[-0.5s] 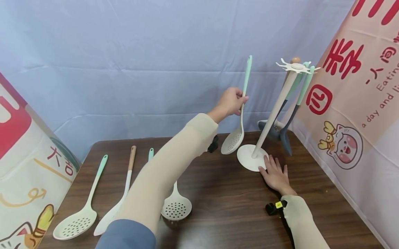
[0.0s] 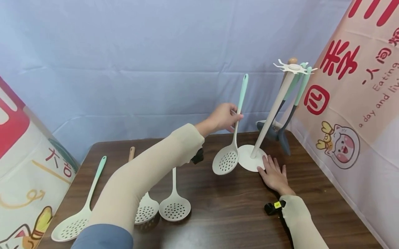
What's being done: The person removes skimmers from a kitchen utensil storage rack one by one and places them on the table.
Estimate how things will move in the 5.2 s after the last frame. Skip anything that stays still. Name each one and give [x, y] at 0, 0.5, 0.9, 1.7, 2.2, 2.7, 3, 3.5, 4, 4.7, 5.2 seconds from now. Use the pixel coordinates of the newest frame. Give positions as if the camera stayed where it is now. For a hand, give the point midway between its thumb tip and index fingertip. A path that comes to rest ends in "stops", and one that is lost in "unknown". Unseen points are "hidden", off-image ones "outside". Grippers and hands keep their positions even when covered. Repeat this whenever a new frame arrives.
white skimmer with mint handle: [236, 131] [233, 149] [228, 164] [214, 180] [210, 185] [205, 186] [203, 185] [201, 184] stops
left hand: [247, 117] [243, 136] [238, 148] [222, 162] [218, 167] [212, 170] [210, 170] [207, 170] [206, 172] stops

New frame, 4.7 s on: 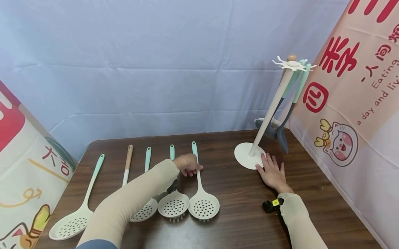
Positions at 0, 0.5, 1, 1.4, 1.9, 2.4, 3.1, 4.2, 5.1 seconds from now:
left hand: [204, 170] [202, 169] [202, 170] [202, 169] [202, 169] [209, 154] [246, 109] [288, 69] [287, 69]

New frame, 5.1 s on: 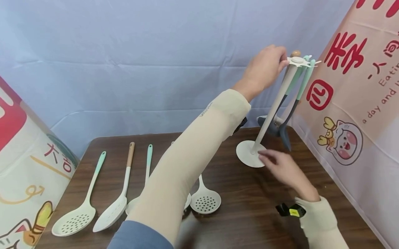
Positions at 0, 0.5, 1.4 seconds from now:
right hand: [264, 153] [306, 97] [294, 107]

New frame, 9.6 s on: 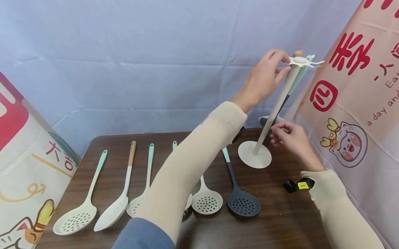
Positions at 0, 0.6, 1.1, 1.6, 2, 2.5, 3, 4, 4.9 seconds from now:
dark gray skimmer with thick mint handle: [286, 100] [286, 100] [286, 100] [286, 100] [287, 100] [287, 100] [288, 100] [289, 101] [298, 103]
left hand: [294, 66] [289, 68] [296, 85] [294, 87] [294, 88] stops
right hand: [275, 129] [293, 109] [298, 99] [291, 97] [286, 101] [287, 102] [288, 102] [293, 100] [302, 102]

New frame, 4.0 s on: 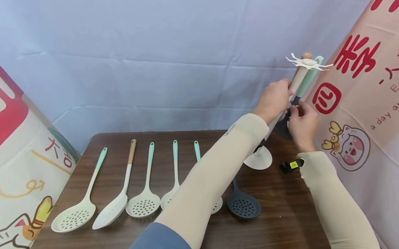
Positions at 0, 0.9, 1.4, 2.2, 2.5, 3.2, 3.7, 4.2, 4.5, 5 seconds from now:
dark gray skimmer with thick mint handle: [294, 103] [303, 105] [310, 103] [316, 105] [312, 110] [304, 130] [294, 148] [289, 164] [287, 168] [285, 172]
right hand: [297, 102] [306, 104] [313, 102] [319, 104] [314, 110] [306, 132] [297, 151] [293, 167] [291, 171] [290, 174]

